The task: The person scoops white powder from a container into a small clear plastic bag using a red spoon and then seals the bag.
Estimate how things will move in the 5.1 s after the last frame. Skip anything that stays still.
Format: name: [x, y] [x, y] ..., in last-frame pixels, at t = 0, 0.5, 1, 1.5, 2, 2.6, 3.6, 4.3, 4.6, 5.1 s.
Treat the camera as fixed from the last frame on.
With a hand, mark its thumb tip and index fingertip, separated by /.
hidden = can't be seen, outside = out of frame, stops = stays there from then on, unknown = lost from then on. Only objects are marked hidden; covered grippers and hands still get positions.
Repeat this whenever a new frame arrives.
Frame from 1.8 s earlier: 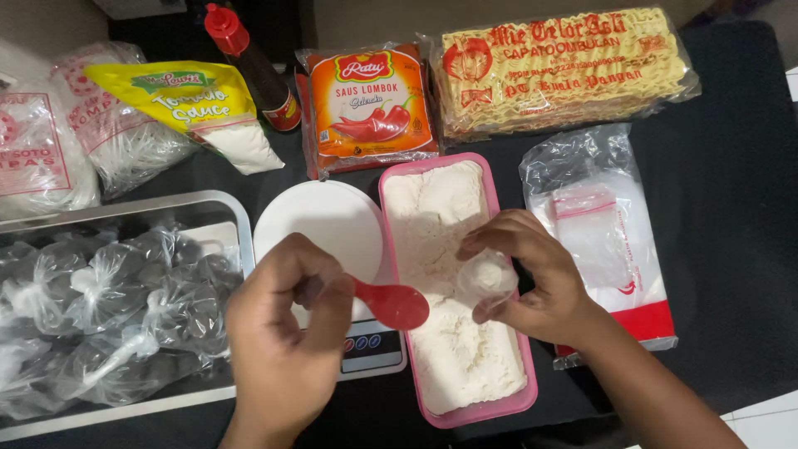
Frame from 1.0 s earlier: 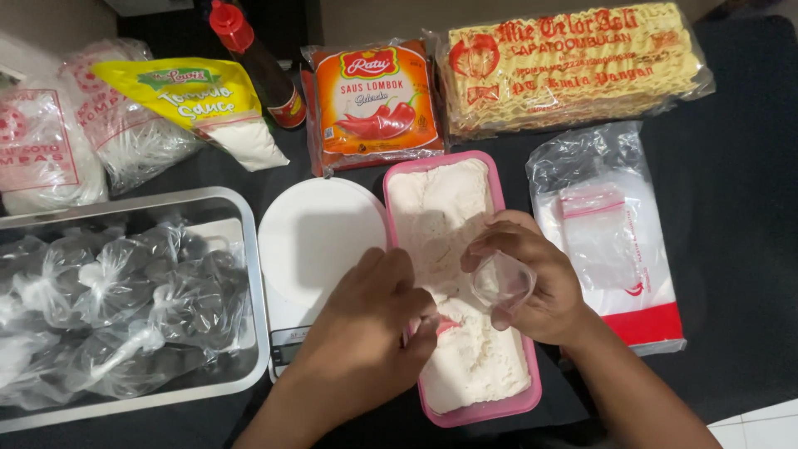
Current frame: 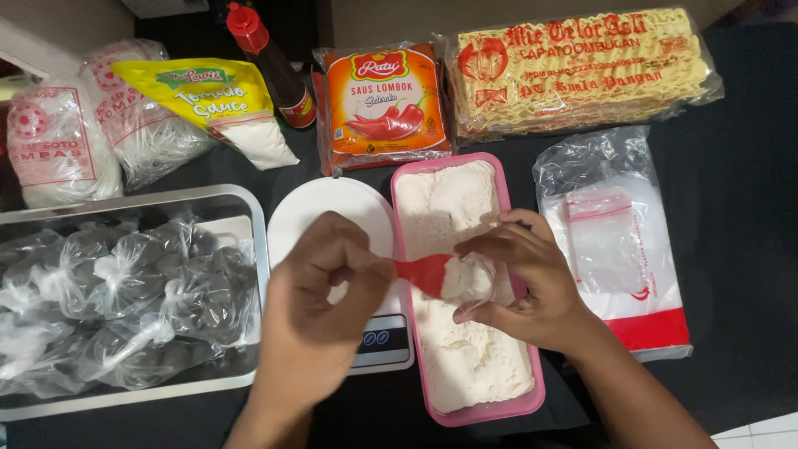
red plastic spoon: [416, 271] [473, 272] [477, 290] [477, 280] [479, 283] [466, 286] [428, 289] [429, 291] [400, 273] [410, 270]
small clear plastic bag: [479, 281] [486, 289] [488, 290] [494, 294] [497, 295] [490, 295] [526, 272] [514, 282] [496, 284] [480, 284]
left hand: [381, 262]/[371, 291] [427, 272]/[457, 279] [446, 294]/[459, 295] [462, 302]/[472, 287] [466, 307]/[471, 291] [457, 313]/[464, 297] [418, 282]/[421, 289] [419, 284]/[415, 292] [378, 254]/[360, 279] [379, 253]/[355, 290]
right hand: [450, 322]/[458, 253] [455, 325]/[456, 255] [465, 322]/[457, 261] [467, 319]/[459, 267] [469, 323]/[459, 269] [469, 321]/[460, 271] [552, 302]/[512, 244] [518, 321]/[488, 255] [495, 330]/[470, 262] [457, 323]/[469, 255]

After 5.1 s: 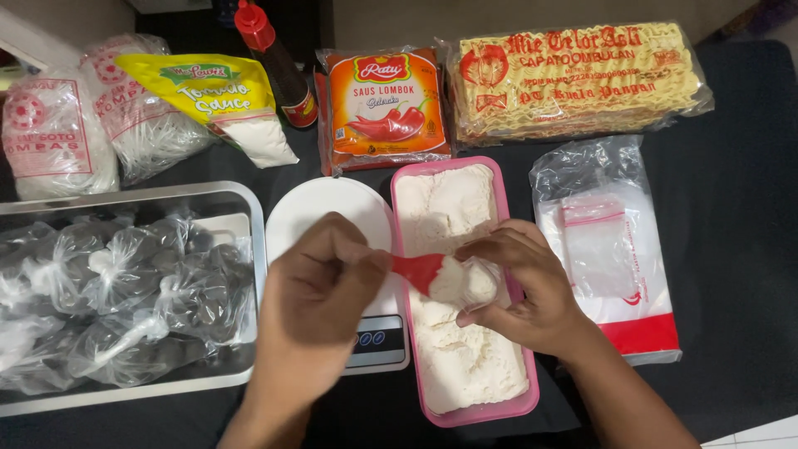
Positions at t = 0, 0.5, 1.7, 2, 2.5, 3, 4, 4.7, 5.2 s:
red plastic spoon: [411, 267] [485, 286] [481, 289] [478, 288] [483, 297] [443, 289] [425, 280] [415, 278] [490, 292]
small clear plastic bag: [479, 284] [493, 295] [499, 297] [496, 305] [496, 314] [508, 293] [521, 288] [486, 293] [501, 302]
left hand: [381, 250]/[357, 285] [471, 301]/[474, 284] [463, 317]/[486, 295] [464, 314]/[470, 293] [467, 310]/[475, 305] [396, 301]/[395, 308] [406, 272]/[394, 280] [380, 271]/[386, 293] [453, 295]/[478, 290]
right hand: [455, 323]/[468, 255] [464, 327]/[461, 260] [470, 329]/[476, 275] [470, 335]/[467, 273] [469, 299]/[463, 266] [494, 317]/[486, 262] [522, 322]/[511, 260] [474, 333]/[470, 257] [477, 336]/[470, 261]

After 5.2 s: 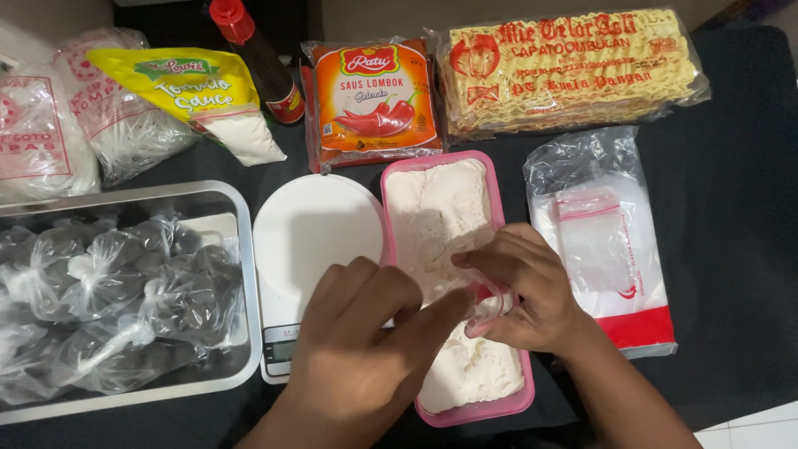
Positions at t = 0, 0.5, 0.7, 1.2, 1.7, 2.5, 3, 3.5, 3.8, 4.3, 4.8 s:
red plastic spoon: [480, 293] [488, 306] [488, 305] [480, 292] [485, 300] [439, 307] [426, 293] [388, 277] [382, 280] [470, 294] [462, 288]
small clear plastic bag: [493, 301] [497, 308] [497, 308] [495, 304] [497, 309] [518, 276] [496, 288] [483, 288] stops
left hand: [442, 296]/[467, 291] [457, 316]/[468, 305] [446, 303]/[468, 304] [453, 303]/[472, 302] [464, 324]/[473, 306] [430, 302]/[429, 300] [410, 291]/[400, 297] [361, 259]/[343, 284] [349, 261]/[329, 290] [441, 329]/[461, 305] [454, 309]/[458, 295]
right hand: [469, 336]/[461, 259] [467, 342]/[461, 267] [469, 340]/[462, 268] [472, 340]/[465, 266] [475, 343]/[475, 279] [514, 305]/[497, 242] [488, 324]/[478, 254] [470, 329]/[468, 254] [457, 327]/[462, 256] [471, 325]/[461, 253] [463, 326]/[463, 261]

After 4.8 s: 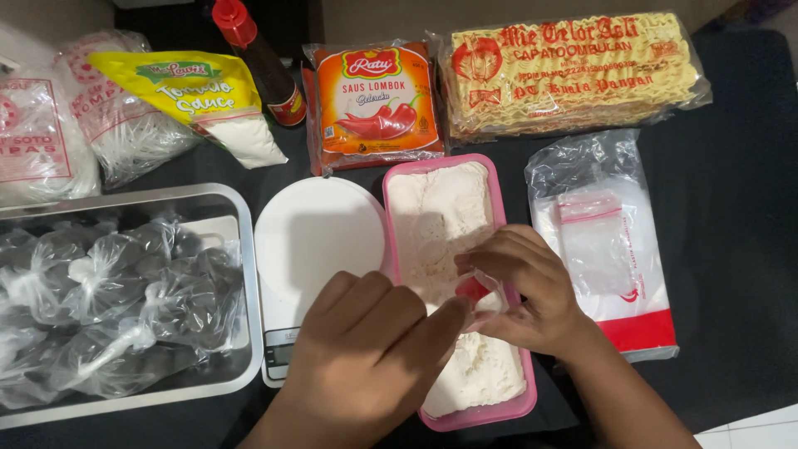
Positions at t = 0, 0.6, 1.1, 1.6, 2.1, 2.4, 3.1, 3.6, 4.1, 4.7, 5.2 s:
red plastic spoon: [468, 292] [467, 314] [435, 303] [426, 273] [425, 275] [425, 271] [425, 271] [432, 301] [430, 294] [429, 291] [426, 263]
small clear plastic bag: [486, 294] [483, 307] [481, 281] [469, 287] [452, 287] [451, 287] [450, 285] [473, 282] [476, 275] [477, 283] [477, 276]
left hand: [460, 312]/[464, 298] [449, 330]/[452, 316] [429, 321]/[425, 316] [416, 305]/[450, 304] [419, 323]/[435, 309] [418, 320]/[433, 309] [428, 315]/[434, 306] [412, 302]/[441, 274] [456, 309]/[480, 281] [429, 313]/[460, 300] [435, 300]/[459, 298]
right hand: [468, 329]/[467, 264] [463, 332]/[468, 266] [472, 315]/[474, 251] [513, 316]/[450, 254] [486, 258]/[473, 232] [471, 266]/[464, 239] [469, 302]/[456, 287] [514, 300]/[494, 298] [492, 293]/[491, 291] [509, 294]/[495, 286] [518, 289]/[498, 282]

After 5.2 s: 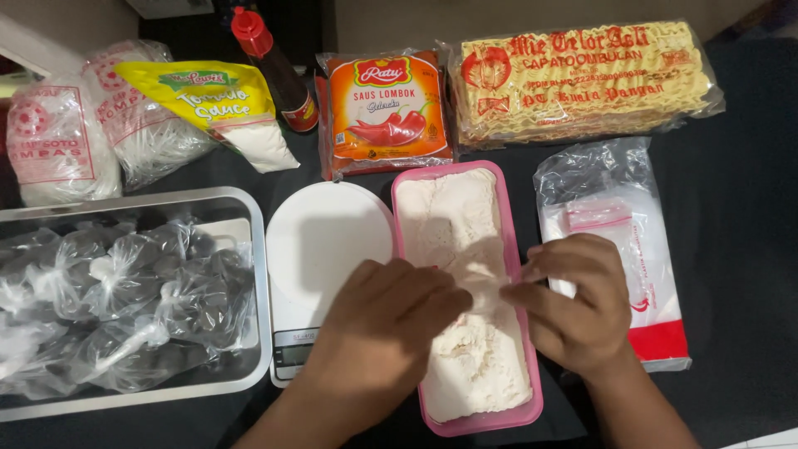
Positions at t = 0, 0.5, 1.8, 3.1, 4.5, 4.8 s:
red plastic spoon: [433, 268] hidden [441, 294] hidden [444, 272] [423, 192]
small clear plastic bag: [484, 282] [520, 265] [544, 276] [513, 293] [565, 297] [588, 289]
left hand: [441, 304]/[465, 303] [500, 299]/[514, 287] [422, 284]/[418, 265] [451, 354]/[470, 353] [425, 295]/[451, 269] [424, 211]/[421, 210]
right hand: [525, 295]/[504, 289] [495, 310]/[519, 218] [529, 290]/[530, 226] [519, 330]/[515, 234] [569, 347]/[550, 254] [608, 335]/[577, 245]

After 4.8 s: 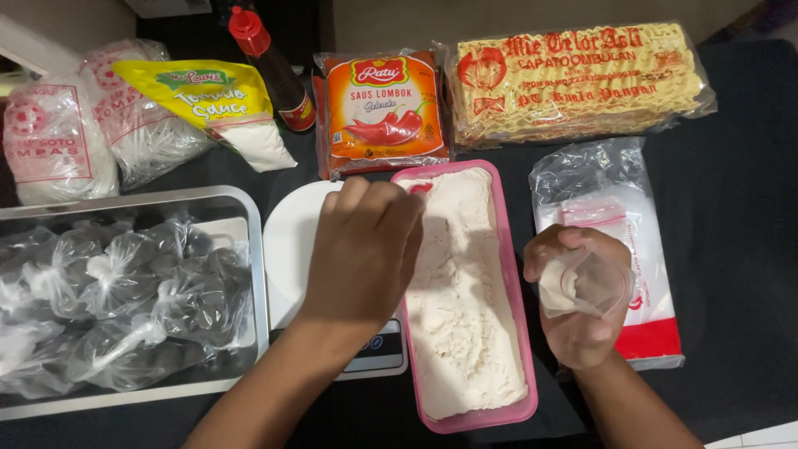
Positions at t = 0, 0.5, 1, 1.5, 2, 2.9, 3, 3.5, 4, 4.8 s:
red plastic spoon: [419, 190] [447, 185] [456, 267] [448, 229] [465, 330] [428, 214] [430, 215] [422, 218] [442, 259] [402, 273]
small clear plastic bag: [581, 286] [586, 285] [580, 290] [579, 289] [578, 288] [573, 289] [573, 290] [570, 290] [539, 301] [499, 301]
left hand: [419, 209]/[416, 208] [443, 207]/[447, 197] [458, 298]/[455, 288] [439, 250]/[447, 240] [454, 342]/[464, 335] [420, 211]/[413, 221] [415, 218]/[410, 225] [410, 226]/[413, 230] [427, 278]/[442, 262] [361, 271]/[370, 280]
right hand: [600, 330]/[570, 242] [604, 331]/[574, 242] [592, 335]/[567, 245] [594, 338]/[560, 245] [582, 334]/[559, 246] [578, 333]/[561, 247] [580, 333]/[562, 248] [579, 333]/[553, 246] [539, 341]/[530, 266] [490, 347]/[482, 264]

